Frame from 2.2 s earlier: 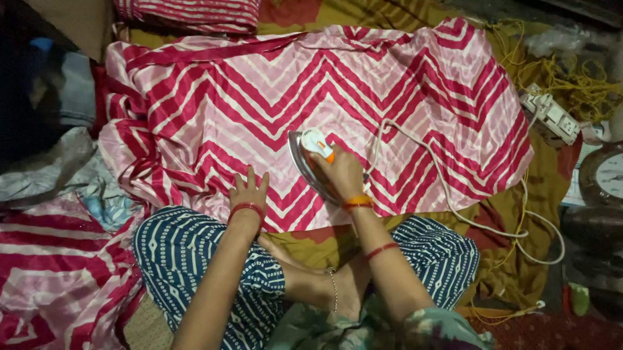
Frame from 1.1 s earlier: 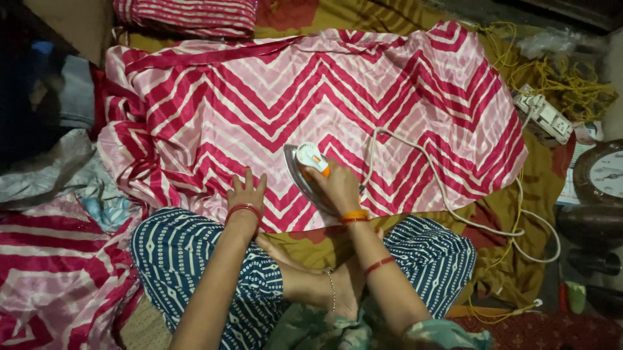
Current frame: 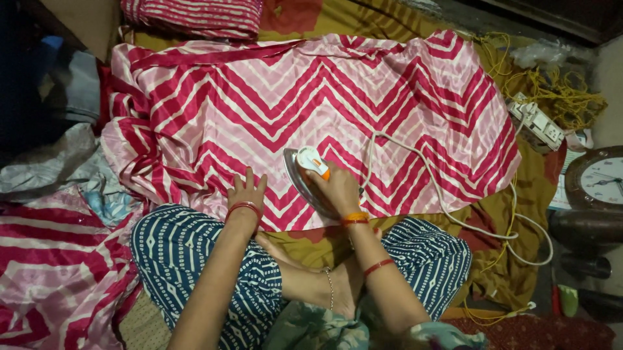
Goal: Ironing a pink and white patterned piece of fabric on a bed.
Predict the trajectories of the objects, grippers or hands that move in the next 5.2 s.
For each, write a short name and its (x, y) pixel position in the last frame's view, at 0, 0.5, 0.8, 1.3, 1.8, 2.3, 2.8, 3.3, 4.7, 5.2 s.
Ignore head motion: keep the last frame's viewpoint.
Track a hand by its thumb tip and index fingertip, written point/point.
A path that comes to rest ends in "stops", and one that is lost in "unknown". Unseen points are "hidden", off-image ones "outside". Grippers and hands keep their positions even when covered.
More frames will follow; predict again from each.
white and orange electric iron: (312, 179) (315, 183) (314, 195) (316, 172) (334, 186) (350, 157) (367, 185) (376, 154) (398, 141) (403, 175)
left hand: (256, 200)/(263, 173) (257, 200)/(262, 175) (256, 201)/(262, 175) (256, 200)/(261, 177) (257, 211)/(260, 179) (258, 214)/(262, 177) (265, 216)/(265, 178) (267, 215)/(265, 175) (324, 188)/(321, 164) (313, 191)/(306, 167)
right hand: (308, 173)/(323, 163) (310, 177)/(329, 171) (310, 193)/(327, 184) (311, 164)/(331, 165) (330, 181)/(348, 179) (347, 144)/(363, 152) (364, 179)/(378, 179) (375, 146)/(389, 154) (397, 131)/(411, 139) (402, 172)/(417, 170)

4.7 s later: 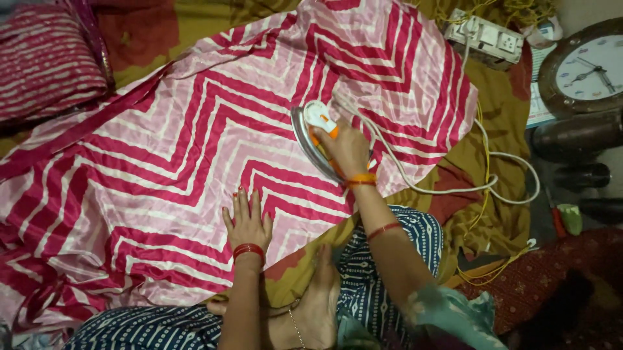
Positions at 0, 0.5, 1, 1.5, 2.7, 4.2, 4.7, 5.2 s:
white and orange electric iron: (320, 138) (341, 173) (348, 121) (341, 176) (280, 205) (249, 240) (230, 225) (229, 241)
left hand: (267, 214)/(254, 190) (255, 224)/(238, 201) (255, 225)/(238, 203) (253, 227)/(239, 204) (247, 231)/(231, 205) (217, 249)/(177, 215) stops
right hand: (313, 130)/(337, 128) (338, 171)/(356, 159) (343, 113)/(364, 110) (337, 173)/(357, 163) (272, 211)/(282, 181) (245, 250)/(258, 223) (218, 226)/(235, 201) (219, 244)/(239, 219)

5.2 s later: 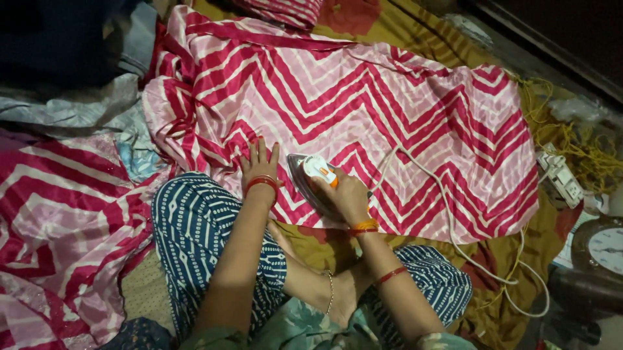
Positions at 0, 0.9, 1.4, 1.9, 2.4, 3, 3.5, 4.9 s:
white and orange electric iron: (317, 183) (303, 189) (298, 171) (296, 185) (299, 175) (306, 160) (316, 187) (335, 168)
left hand: (283, 185)/(275, 142) (253, 158)/(256, 135) (257, 167)/(259, 141) (255, 168)/(258, 141) (264, 170)/(267, 147) (263, 188)/(269, 150) (280, 194)/(281, 154) (284, 195)/(284, 154)
right hand: (314, 179)/(332, 172) (298, 187)/(318, 182) (292, 164)/(313, 160) (288, 182)/(309, 177) (300, 172)/(309, 164) (306, 152)/(320, 156) (317, 181)/(330, 183) (336, 158)/(348, 167)

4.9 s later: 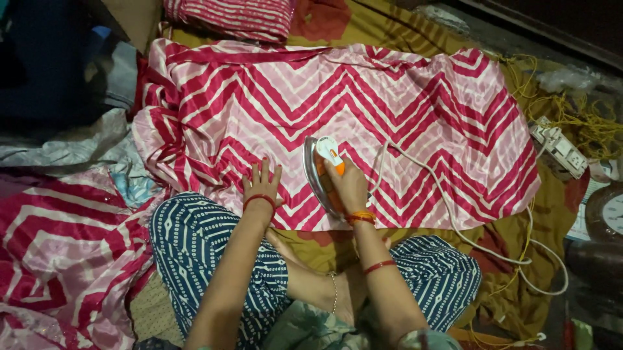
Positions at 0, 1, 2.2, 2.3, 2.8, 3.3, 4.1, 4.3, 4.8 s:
white and orange electric iron: (327, 171) (350, 157) (346, 175) (345, 184) (339, 186) (336, 191) (324, 197) (325, 204) (314, 204)
left hand: (284, 204)/(279, 165) (283, 202)/(278, 163) (281, 199)/(278, 162) (282, 200)/(277, 163) (282, 201)/(277, 163) (277, 217)/(280, 169) stops
right hand: (326, 161)/(340, 169) (350, 144)/(361, 154) (347, 169)/(361, 163) (345, 179)/(358, 177) (340, 182)/(352, 176) (337, 190)/(349, 176) (323, 200)/(333, 184) (324, 212)/(329, 191) (313, 207)/(324, 192)

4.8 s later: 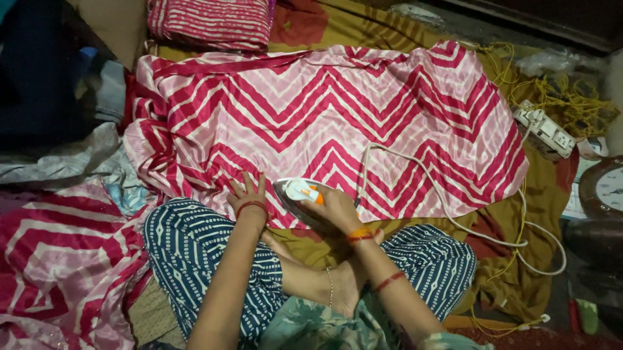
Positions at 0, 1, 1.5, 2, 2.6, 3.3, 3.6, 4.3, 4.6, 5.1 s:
white and orange electric iron: (304, 200) (289, 187) (288, 188) (286, 182) (282, 172) (297, 172) (296, 140) (294, 130) (289, 139) (271, 110)
left hand: (275, 221)/(261, 173) (257, 206)/(247, 174) (263, 212)/(249, 174) (246, 187)/(237, 164) (245, 189)/(237, 165) (270, 178)/(262, 148) (277, 173)/(268, 143) (269, 165)/(259, 134) (252, 140)/(241, 111) (240, 118)/(235, 94)
right hand: (302, 203)/(313, 189) (285, 183)/(300, 173) (284, 185)/(299, 177) (282, 179)/(300, 172) (277, 169)/(293, 163) (295, 172)/(313, 164) (294, 138)/(314, 137) (292, 128)/(311, 127) (288, 140)/(304, 137) (272, 114)/(283, 105)

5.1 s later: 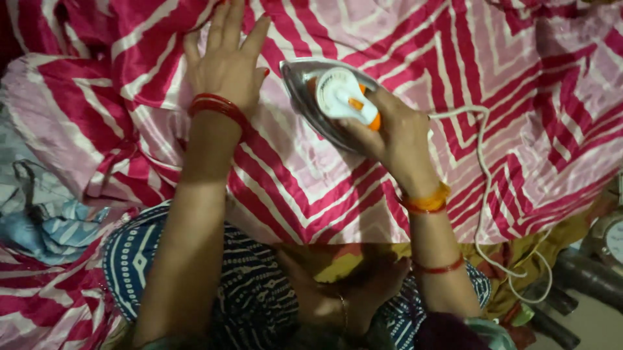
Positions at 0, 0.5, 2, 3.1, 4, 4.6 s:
white and orange electric iron: (337, 105) (313, 98) (288, 127) (292, 89) (347, 103) (393, 97)
left hand: (265, 70)/(265, 16) (229, 31)/outside outside outside (286, 58)/(292, 40) (305, 86)/(307, 33)
right hand: (340, 122)/(360, 98) (321, 116)/(343, 101) (291, 143)/(311, 125) (290, 93)/(319, 92) (350, 102)/(371, 98) (399, 92)/(421, 99)

